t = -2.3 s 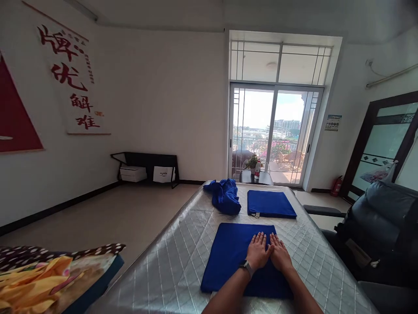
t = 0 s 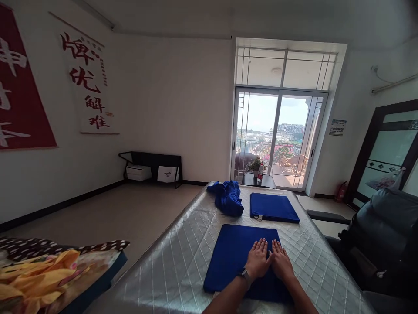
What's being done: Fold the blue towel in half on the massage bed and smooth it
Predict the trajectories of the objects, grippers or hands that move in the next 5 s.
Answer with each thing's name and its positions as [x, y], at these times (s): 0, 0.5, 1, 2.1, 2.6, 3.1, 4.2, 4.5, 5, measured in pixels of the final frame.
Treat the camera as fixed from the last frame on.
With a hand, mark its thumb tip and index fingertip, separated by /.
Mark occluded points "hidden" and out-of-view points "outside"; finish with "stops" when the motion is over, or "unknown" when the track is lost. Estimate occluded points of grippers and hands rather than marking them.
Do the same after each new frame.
left hand: [272, 257]/[270, 242] [224, 251]/[216, 241] [271, 275]/[268, 256] [251, 309]/[246, 282] [212, 303]/[209, 284] outside/[267, 285] [253, 286]/[256, 270] [272, 277]/[268, 257] [223, 268]/[214, 253]
right hand: [270, 253]/[272, 242] [270, 254]/[272, 243] [273, 276]/[275, 261] [278, 291]/[279, 274] [280, 292]/[279, 274] [278, 311]/[280, 292] [275, 281]/[275, 265] stops

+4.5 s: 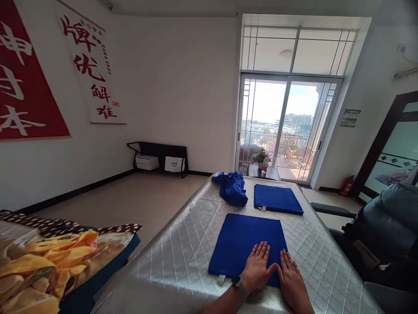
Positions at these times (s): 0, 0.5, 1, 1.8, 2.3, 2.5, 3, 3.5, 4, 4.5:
left hand: [275, 265]/[271, 247] [228, 254]/[219, 240] [228, 255]/[218, 240] [274, 253]/[271, 239] [239, 233]/[232, 224] [233, 231]/[226, 223] [232, 231]/[227, 223] [231, 231]/[226, 223] [269, 238]/[267, 227] [248, 224]/[242, 217]
right hand: [277, 270]/[279, 256] [279, 269]/[280, 255] [277, 246]/[280, 235] [275, 248]/[276, 236] [275, 246]/[278, 236] [275, 246]/[278, 236] [271, 232]/[274, 224] stops

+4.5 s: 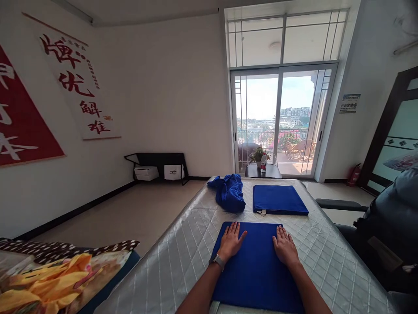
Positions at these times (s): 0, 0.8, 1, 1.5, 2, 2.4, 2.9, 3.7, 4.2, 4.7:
left hand: [246, 233]/[240, 225] [231, 230]/[226, 223] [230, 231]/[227, 223] [231, 232]/[226, 223] [249, 231]/[245, 222] [286, 236]/[284, 227] [258, 234]/[253, 224] [238, 230]/[232, 221] stops

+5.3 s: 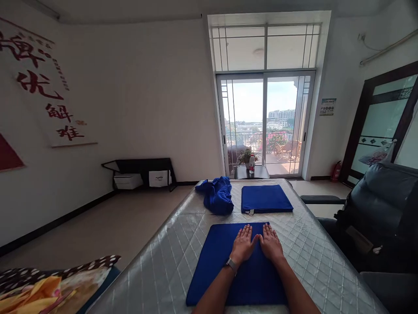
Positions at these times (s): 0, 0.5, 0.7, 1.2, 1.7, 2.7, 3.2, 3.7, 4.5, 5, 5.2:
left hand: [256, 237]/[252, 228] [222, 238]/[216, 230] [222, 238]/[216, 229] [227, 237]/[221, 228] [259, 253]/[255, 239] [219, 251]/[213, 239] [260, 274]/[256, 255] [211, 279]/[206, 258] [266, 309]/[265, 278] [211, 296]/[204, 273] [211, 296]/[204, 272]
right hand: [261, 237]/[264, 227] [261, 236]/[264, 226] [261, 238]/[265, 227] [262, 250]/[265, 237] [263, 250]/[265, 237] [264, 268]/[267, 251] [265, 269]/[267, 252] [265, 269]/[268, 252] [267, 287]/[267, 267] stops

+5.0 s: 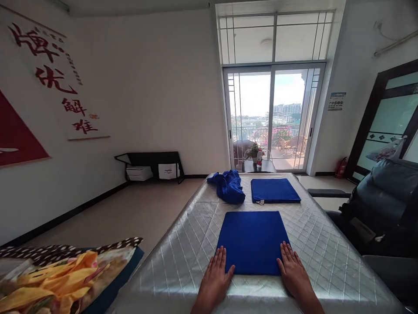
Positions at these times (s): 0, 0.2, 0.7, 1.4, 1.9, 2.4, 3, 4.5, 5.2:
left hand: [234, 266]/[225, 250] [233, 266]/[225, 249] [232, 267]/[223, 249] [283, 254]/[278, 237] [249, 244]/[244, 232] [230, 243]/[224, 232] [228, 240]/[222, 231] [231, 226]/[226, 219] [238, 229]/[241, 231]
right hand: [279, 261]/[281, 246] [279, 261]/[280, 246] [278, 247]/[279, 234] [280, 248]/[278, 235] [279, 246]/[279, 235] [278, 246]/[280, 234] [273, 229]/[275, 220] [272, 222]/[274, 214] [271, 220]/[273, 212]

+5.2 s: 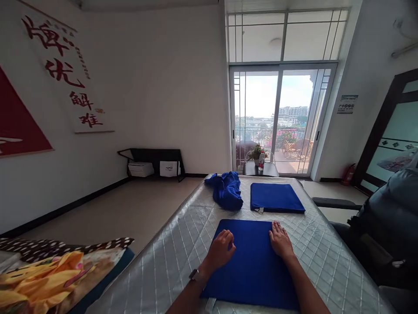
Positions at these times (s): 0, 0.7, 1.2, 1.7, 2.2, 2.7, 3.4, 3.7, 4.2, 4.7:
left hand: [231, 243]/[234, 246] [275, 233]/[275, 224] [267, 233]/[264, 224] [228, 229]/[224, 219] [229, 228]/[226, 219] [229, 227]/[224, 219] [266, 241]/[264, 230] [233, 239]/[232, 227] [230, 239]/[224, 228] [271, 256]/[266, 241]
right hand: [271, 233]/[273, 223] [274, 236]/[272, 225] [272, 234]/[273, 224] [270, 233]/[272, 224] [271, 233]/[272, 224] [270, 239]/[273, 228] [272, 241]/[272, 229] [271, 240]/[273, 229] [272, 252]/[274, 238] [274, 256]/[274, 241]

